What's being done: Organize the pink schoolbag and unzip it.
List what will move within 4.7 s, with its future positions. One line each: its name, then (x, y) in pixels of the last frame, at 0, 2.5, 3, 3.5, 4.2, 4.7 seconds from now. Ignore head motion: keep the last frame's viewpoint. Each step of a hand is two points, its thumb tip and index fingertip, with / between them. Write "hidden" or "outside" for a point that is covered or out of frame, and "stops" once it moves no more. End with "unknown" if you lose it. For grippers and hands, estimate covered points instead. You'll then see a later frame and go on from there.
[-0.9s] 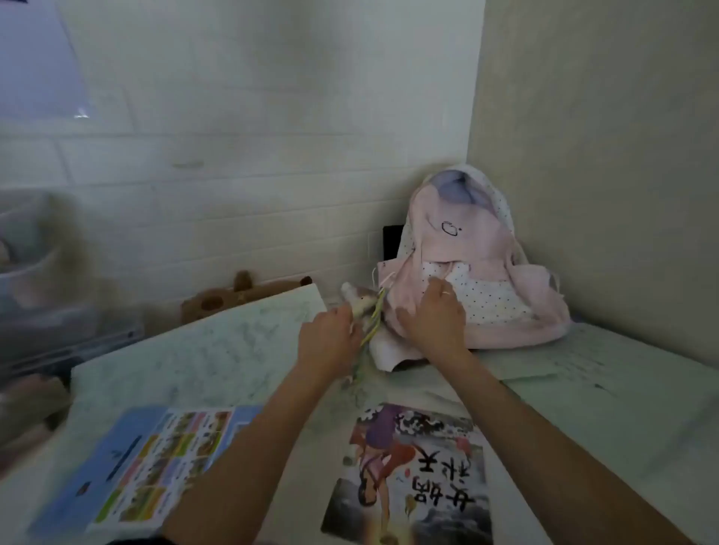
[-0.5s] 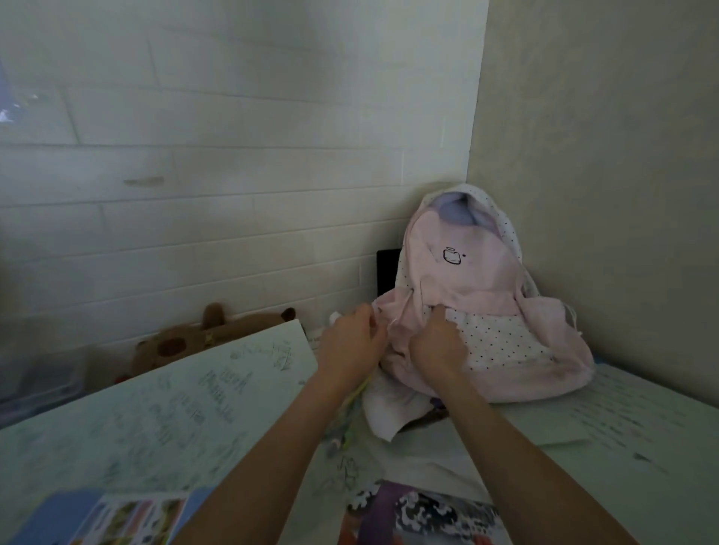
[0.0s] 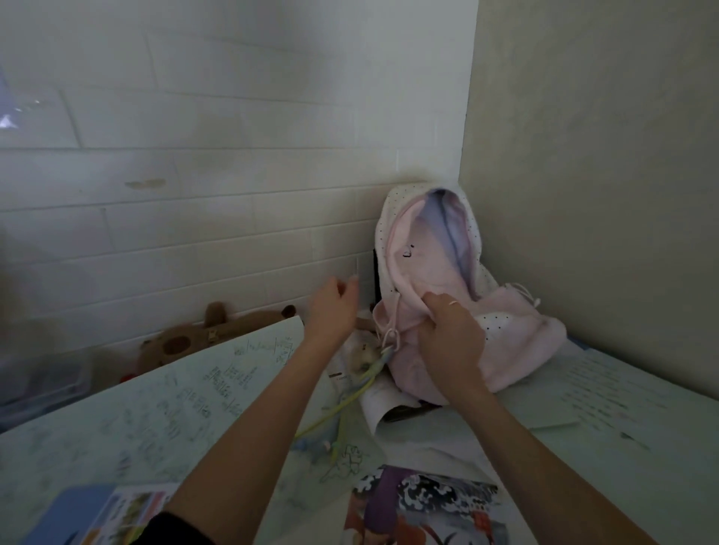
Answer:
pink polka-dot schoolbag: (455, 303) (418, 280) (397, 380) (436, 409) (433, 437) (425, 430)
left hand: (353, 275)/(349, 298) (507, 327)/(530, 327) (414, 398)/(408, 359) (554, 486)/(540, 463) (389, 481)/(411, 431) (358, 371)/(338, 365)
right hand: (434, 319)/(421, 307) (507, 245)/(506, 240) (458, 337)/(454, 307) (519, 335)/(507, 339) (517, 416)/(484, 395) (502, 422)/(480, 404)

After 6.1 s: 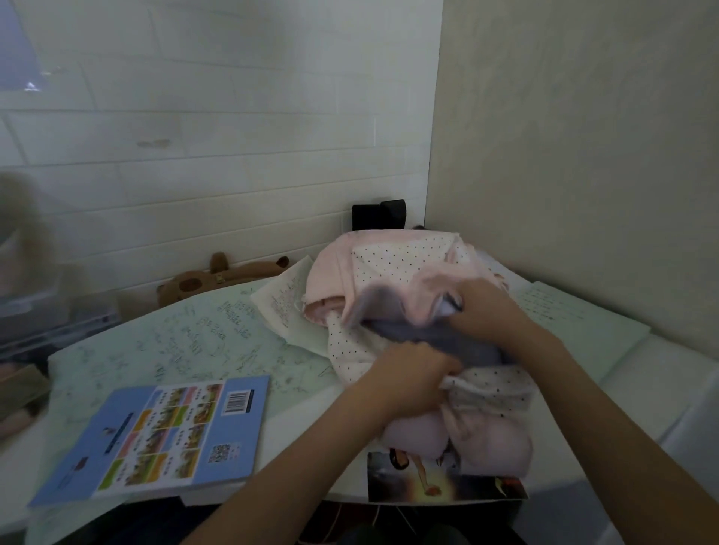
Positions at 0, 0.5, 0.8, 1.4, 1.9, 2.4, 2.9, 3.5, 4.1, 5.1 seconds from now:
pink polka-dot schoolbag: (418, 331) (417, 346) (418, 345) (419, 344) (422, 340) (421, 336) (421, 337) (420, 341) (417, 339) (413, 336)
left hand: (446, 375)/(441, 377) (448, 309)/(435, 326) (435, 291)/(447, 284) (444, 298)/(437, 299) (401, 273)/(400, 283) (408, 272)/(407, 285) (389, 272)/(388, 282) (431, 301)/(420, 297) (373, 288)/(366, 291) (361, 282)/(356, 273)
right hand: (437, 310)/(437, 315) (446, 374)/(440, 379) (450, 286)/(454, 293) (452, 311)/(459, 288) (464, 315)/(455, 306) (438, 309)/(444, 303) (456, 307)/(458, 309) (433, 318)/(438, 314) (429, 294)/(434, 297) (431, 301)/(438, 261)

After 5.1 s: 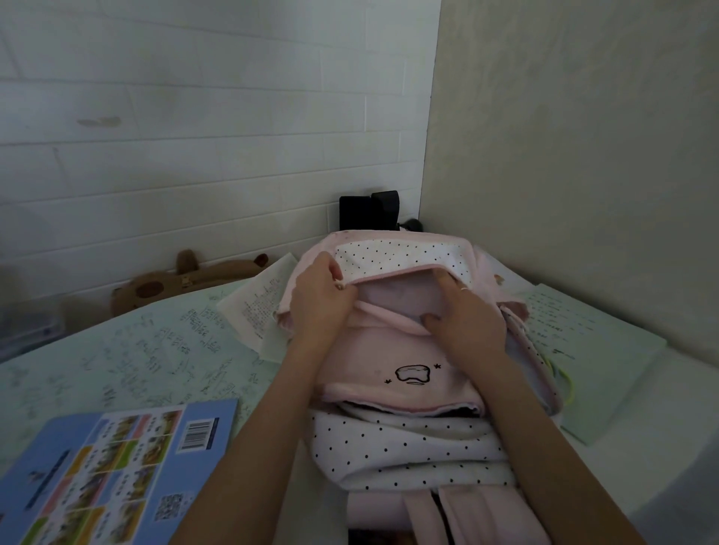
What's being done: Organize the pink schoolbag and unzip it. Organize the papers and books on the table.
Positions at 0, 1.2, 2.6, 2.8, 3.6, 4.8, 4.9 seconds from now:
pink polka-dot schoolbag: (404, 354) (404, 364) hidden (494, 323) (481, 324) stops
folded plain green paper: hidden hidden (302, 320) (302, 320) (297, 311) (296, 302) (271, 317)
off-white densely printed sheet: (253, 306) (253, 306) (253, 306) (253, 306) (246, 307) (274, 345) (255, 365)
left hand: (346, 290)/(340, 279) (308, 324)/(295, 350) unknown
right hand: (426, 312)/(435, 265) (452, 311)/(530, 285) unknown

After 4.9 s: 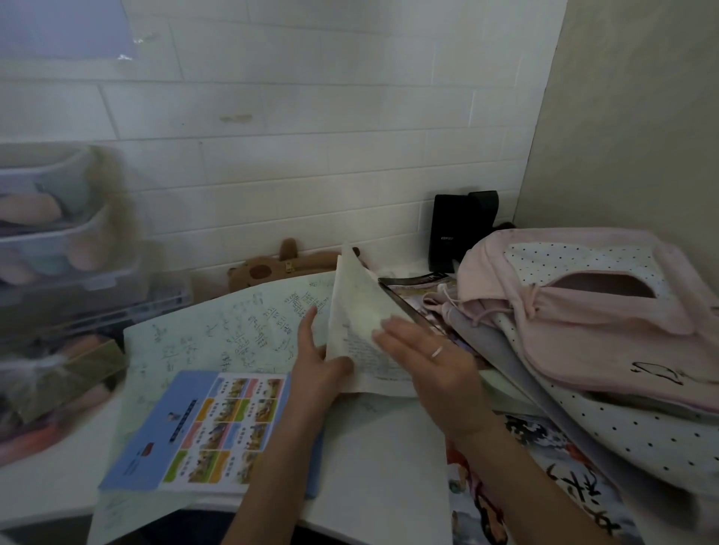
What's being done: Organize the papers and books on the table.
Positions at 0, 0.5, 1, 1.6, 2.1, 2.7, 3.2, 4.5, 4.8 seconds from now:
folded plain green paper: (368, 309) (347, 337) (417, 250) (434, 229) (393, 204) (369, 249) (355, 354) (366, 355) (377, 359)
off-white densely printed sheet: (359, 354) (360, 354) (360, 353) (360, 363) (359, 379) (358, 397) hidden hidden hidden
green handwritten sheet: hidden hidden hidden hidden hidden hidden hidden (442, 353) (418, 306)
left hand: (350, 357)/(335, 316) (319, 349)/(316, 345) (315, 319)/(324, 357) (368, 270)/(376, 289) (324, 251)/(384, 263) (339, 271)/(350, 272) (328, 346)/(299, 309) (335, 345)/(302, 286) (345, 342)/(328, 297)
right hand: (396, 342)/(380, 327) (389, 390)/(342, 348) (438, 277)/(423, 295) (440, 256)/(437, 239) (406, 236)/(395, 220) (376, 316)/(378, 293) (447, 364)/(448, 332) (467, 345)/(461, 331) (438, 304)/(432, 295)

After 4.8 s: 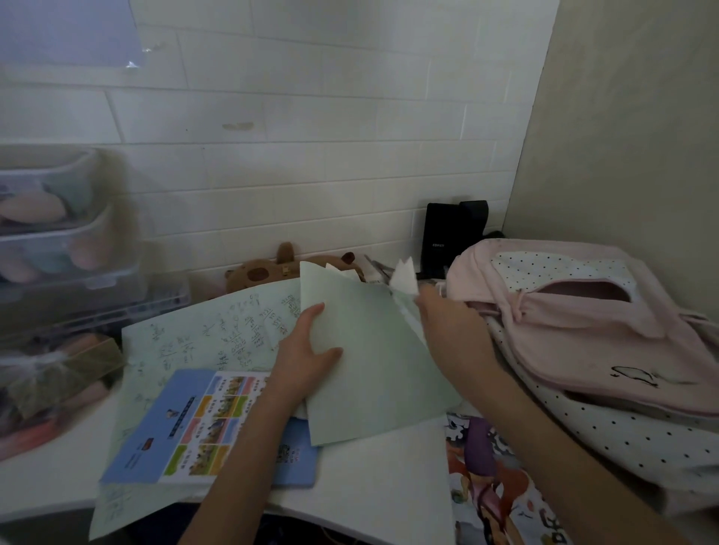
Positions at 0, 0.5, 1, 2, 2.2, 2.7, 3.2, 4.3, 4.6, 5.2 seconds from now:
folded plain green paper: (371, 360) (319, 435) stops
white printed worksheet: (404, 275) (447, 264) (361, 221) (393, 314) (388, 314) (410, 305) (406, 301) (428, 276) (433, 268) (485, 233)
green handwritten sheet: (410, 309) (381, 255) (293, 220) (368, 432) (368, 432) (368, 432) (361, 387) (367, 365) (356, 348) (304, 211)
left hand: (339, 343)/(324, 299) (405, 345)/(333, 249) (305, 222)/(303, 252) (307, 283)/(292, 279) (348, 303)/(352, 319) (337, 298)/(356, 287) (333, 408)/(299, 303) (300, 343)/(315, 314) (280, 325)/(287, 305) (270, 254)/(268, 260)
right hand: (429, 307)/(424, 299) (460, 205)/(438, 226) (460, 225)/(433, 230) (442, 308)/(432, 310) (435, 303)/(436, 312) (469, 271)/(428, 286) (461, 319)/(461, 306) (472, 314)/(476, 297) (475, 312)/(474, 298) (493, 302)/(487, 290)

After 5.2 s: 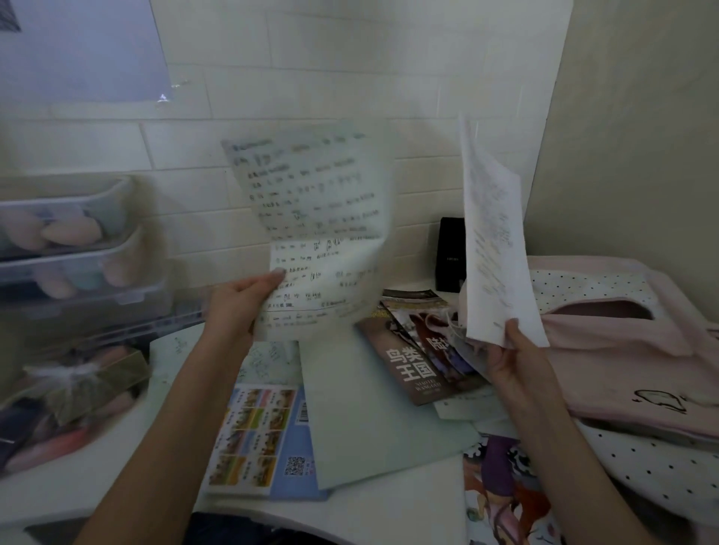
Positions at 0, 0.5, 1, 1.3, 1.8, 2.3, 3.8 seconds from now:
folded plain green paper: (371, 421) (371, 421) (371, 421) (371, 421) (363, 456) (354, 452) (362, 461)
white printed worksheet: (497, 247) (409, 295) (353, 358) (349, 372) (339, 362) (325, 361) (345, 375)
green handwritten sheet: (317, 230) (354, 355) (396, 313) (390, 316) hidden hidden hidden
green handwritten sheet: (466, 407) (466, 407) (466, 407) (466, 407) (466, 407) hidden (431, 316)
brown illustrated booklets: (416, 348) (416, 348) (416, 348) (416, 348) (421, 345) (412, 346) (415, 281)
left hand: (285, 271)/(283, 277) (321, 321)/(337, 331) (307, 360)/(307, 349) (311, 351)/(304, 359) (301, 361)/(295, 341) (286, 361)/(279, 339) (305, 367)/(263, 311)
right hand: (506, 317)/(501, 304) (454, 345)/(479, 298) (419, 354)/(424, 346) (415, 362)/(411, 339) (451, 368)/(437, 340) (405, 420)/(412, 343) (467, 333)/(459, 305)

